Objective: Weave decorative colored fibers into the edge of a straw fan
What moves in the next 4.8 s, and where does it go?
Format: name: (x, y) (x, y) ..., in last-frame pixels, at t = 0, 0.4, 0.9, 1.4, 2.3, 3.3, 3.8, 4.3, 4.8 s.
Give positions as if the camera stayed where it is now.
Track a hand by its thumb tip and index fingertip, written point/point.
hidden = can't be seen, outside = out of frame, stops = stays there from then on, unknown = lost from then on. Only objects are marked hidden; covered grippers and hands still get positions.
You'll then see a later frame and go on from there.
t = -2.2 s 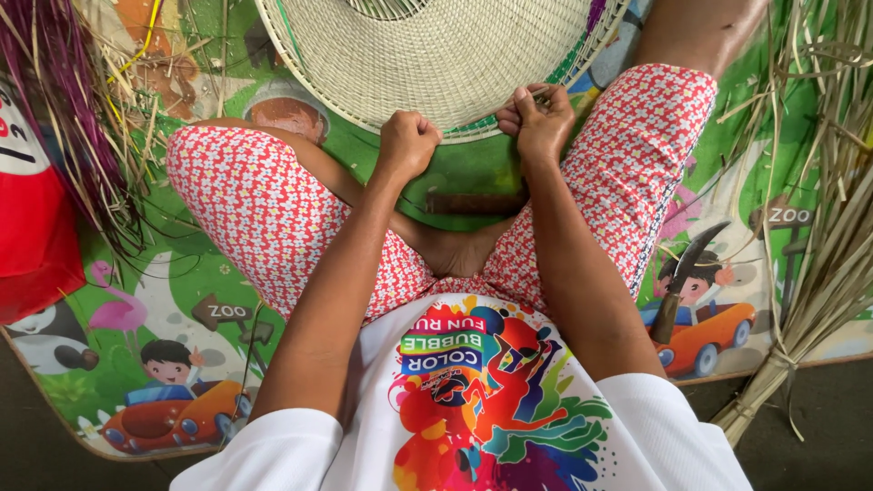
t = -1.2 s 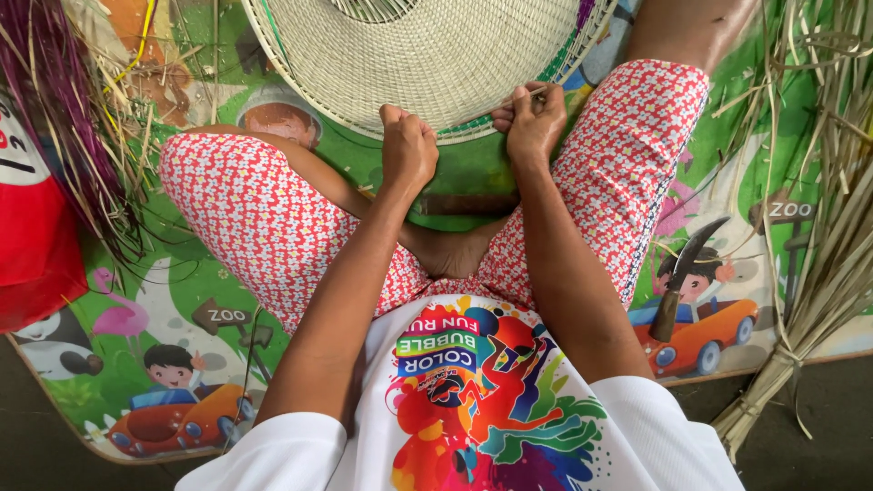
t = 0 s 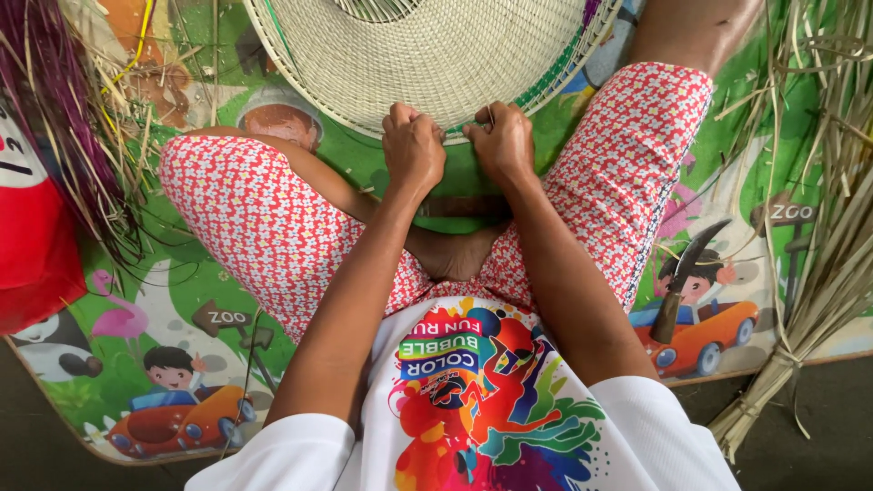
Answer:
long green fiber strip: (282, 41) (281, 39) (285, 31) (277, 36) (265, 48) stops
thin metal weaving needle: (488, 117) (486, 114) (529, 89) (556, 73) (546, 78) (549, 80) (544, 83) (547, 82) (561, 85)
left hand: (441, 134)/(433, 137) (449, 138)/(435, 133) (468, 129)/(473, 105) (440, 129)/(437, 138) (440, 136)/(439, 140) (442, 136)/(438, 141) (439, 139)/(438, 143) (435, 136)/(433, 144) (443, 134)/(436, 146)
right hand: (467, 129)/(480, 119) (473, 122)/(481, 121) (493, 94)/(504, 100) (550, 59)/(537, 58) (522, 75)/(527, 73) (537, 74)/(541, 71) (533, 79)/(533, 78) (537, 78)/(536, 78) (553, 82)/(551, 78)

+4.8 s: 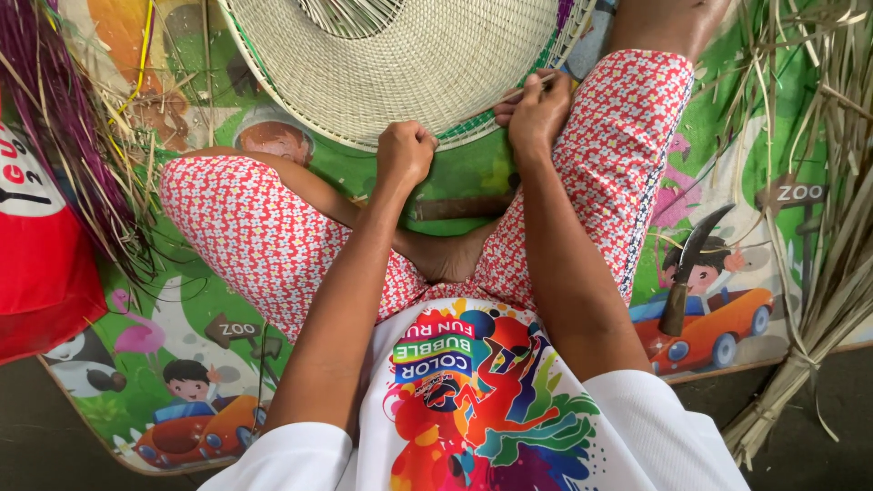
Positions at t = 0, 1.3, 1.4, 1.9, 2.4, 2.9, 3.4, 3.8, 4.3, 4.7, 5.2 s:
long green fiber strip: (259, 65) (263, 68) (264, 70) (263, 70) (268, 76) (277, 74) (302, 83) (318, 103) (368, 139) (421, 147) (484, 116)
thin metal weaving needle: (546, 80) (512, 109) (506, 110) (496, 112) (485, 113) (515, 104) (511, 105) (511, 104) hidden hidden hidden
left hand: (434, 138)/(428, 151) (447, 137)/(439, 138) (447, 138)/(438, 140) (452, 142)/(434, 131) (465, 193)/(450, 155) (456, 193)/(447, 157) stops
right hand: (538, 78)/(535, 74) (488, 108)/(490, 116) (488, 111)/(487, 115) (474, 123)/(479, 118) (473, 117)/(487, 121) (481, 106)/(494, 100) (489, 103)/(498, 110) (488, 104)/(491, 107) (524, 83)/(522, 90) (488, 102)/(496, 106) (524, 86)/(526, 101)

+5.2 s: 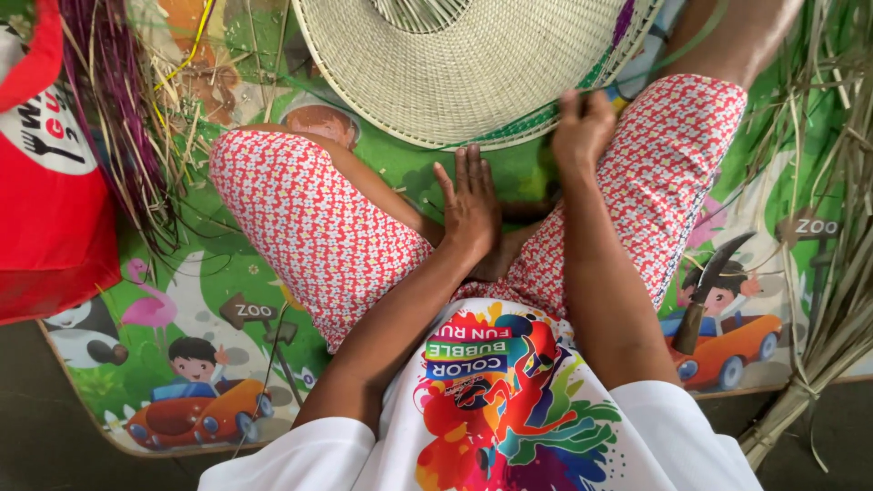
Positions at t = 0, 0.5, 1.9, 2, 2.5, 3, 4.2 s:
long green fiber strip: (525, 120) (585, 92) (596, 84) (582, 95) (599, 101) (584, 96) (610, 89)
thin metal weaving needle: hidden hidden hidden (551, 116) (575, 110) (549, 113) (548, 114)
right hand: (568, 95)/(569, 109) (534, 107)/(539, 109) (533, 112)/(540, 111) (532, 114)/(537, 116) (548, 103)/(551, 107) (527, 112)/(534, 114) (522, 114)/(533, 121)

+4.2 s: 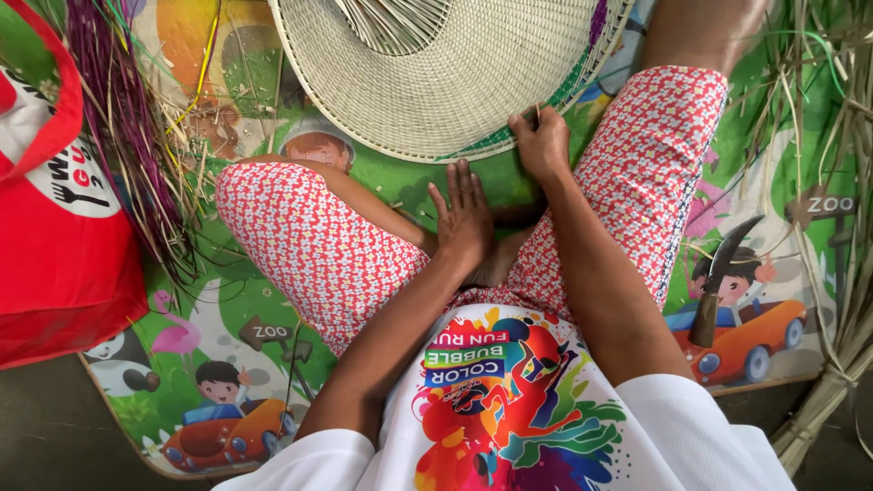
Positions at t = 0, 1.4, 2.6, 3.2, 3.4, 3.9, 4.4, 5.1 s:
long green fiber strip: (595, 85) (644, 70) (646, 69) (646, 70) (646, 71) (644, 69) (623, 84) (599, 114)
left hand: (481, 214)/(475, 176) (481, 212)/(476, 175) (483, 213)/(477, 175) (482, 213)/(477, 175) (482, 212)/(477, 174) (482, 201)/(477, 167) (483, 136)/(474, 138) (499, 155)/(498, 142)

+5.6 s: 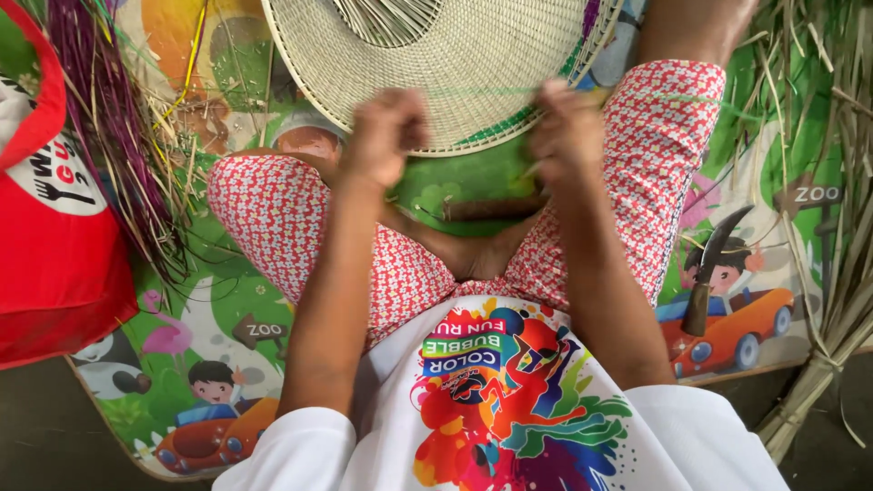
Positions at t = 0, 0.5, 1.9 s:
long green fiber strip: (498, 90) (371, 87) (286, 74)
left hand: (422, 95)/(413, 109) (27, 10)/(56, 36) outside/(22, 49)
right hand: (549, 84)/(554, 88) (624, 91)/(614, 97) (538, 101)/(538, 112)

